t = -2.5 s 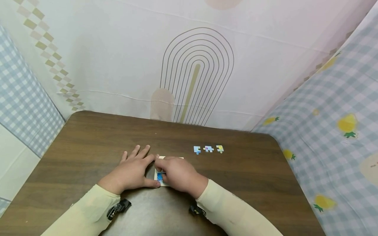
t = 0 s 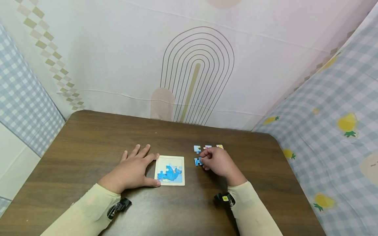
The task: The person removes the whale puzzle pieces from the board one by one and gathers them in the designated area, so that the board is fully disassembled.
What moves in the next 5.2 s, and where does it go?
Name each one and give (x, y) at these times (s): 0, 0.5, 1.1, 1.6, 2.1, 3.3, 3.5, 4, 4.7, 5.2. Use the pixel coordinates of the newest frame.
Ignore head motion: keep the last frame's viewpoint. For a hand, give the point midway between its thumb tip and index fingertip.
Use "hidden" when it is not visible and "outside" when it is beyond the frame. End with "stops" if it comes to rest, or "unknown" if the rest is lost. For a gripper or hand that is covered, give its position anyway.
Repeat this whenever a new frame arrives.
blue whale-back puzzle piece: (170, 170) (170, 170) (170, 170) (170, 170) (170, 170) (170, 170) (170, 170) (169, 170) (172, 171) (179, 170)
right hand: (202, 160) (202, 161) (198, 157) (181, 164) (175, 168) (174, 169) (174, 168) (172, 168) (176, 167) (182, 164)

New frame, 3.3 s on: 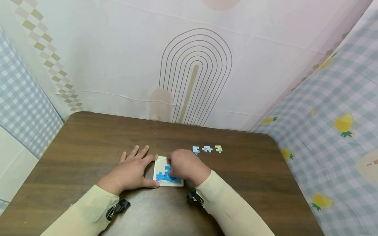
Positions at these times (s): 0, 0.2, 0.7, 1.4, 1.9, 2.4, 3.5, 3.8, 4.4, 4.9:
blue whale-back puzzle piece: (168, 170) (169, 171) (167, 171) (170, 172) (177, 170) (197, 161) (209, 160) stops
right hand: (172, 170) (172, 169) (171, 169) (174, 168) (181, 165) (200, 157) (212, 156) stops

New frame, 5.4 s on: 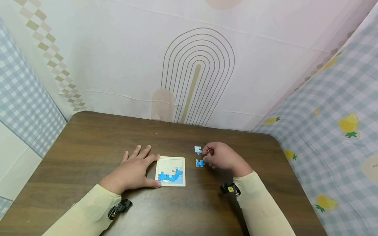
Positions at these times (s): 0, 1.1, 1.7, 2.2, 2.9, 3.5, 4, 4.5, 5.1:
blue whale-tail puzzle piece: (178, 171) (178, 171) (177, 171) (177, 171) (177, 172) (179, 171) (189, 159) (201, 156) (219, 155)
right hand: (206, 158) (179, 170) (178, 171) (179, 171) (181, 171) (180, 172) (190, 159) (203, 154) (220, 153)

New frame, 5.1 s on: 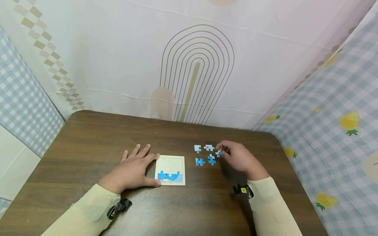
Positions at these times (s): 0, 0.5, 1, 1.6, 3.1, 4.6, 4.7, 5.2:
right hand: (220, 151) (223, 154) (223, 156) (222, 153) (169, 175) (164, 175) (164, 174) (169, 174)

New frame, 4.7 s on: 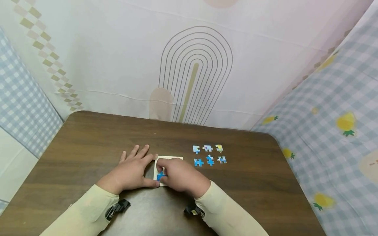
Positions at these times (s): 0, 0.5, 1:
blue and lilac corner puzzle piece: (160, 176) (166, 174) (176, 176)
right hand: (163, 175) (167, 175) (177, 174)

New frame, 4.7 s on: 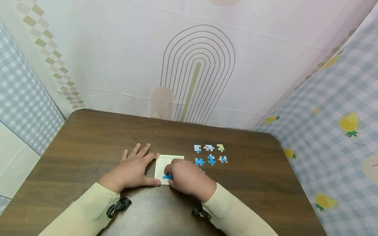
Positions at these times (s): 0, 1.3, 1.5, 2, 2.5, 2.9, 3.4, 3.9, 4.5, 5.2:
blue whale-belly puzzle piece: (168, 177) (168, 179) (169, 178) (178, 176) (200, 168) (208, 171) (212, 172) (214, 173) (214, 174) hidden
right hand: (170, 178) (172, 177) (173, 177) (183, 175) (203, 165) (210, 165) (214, 166) (215, 168) (215, 167) (194, 170)

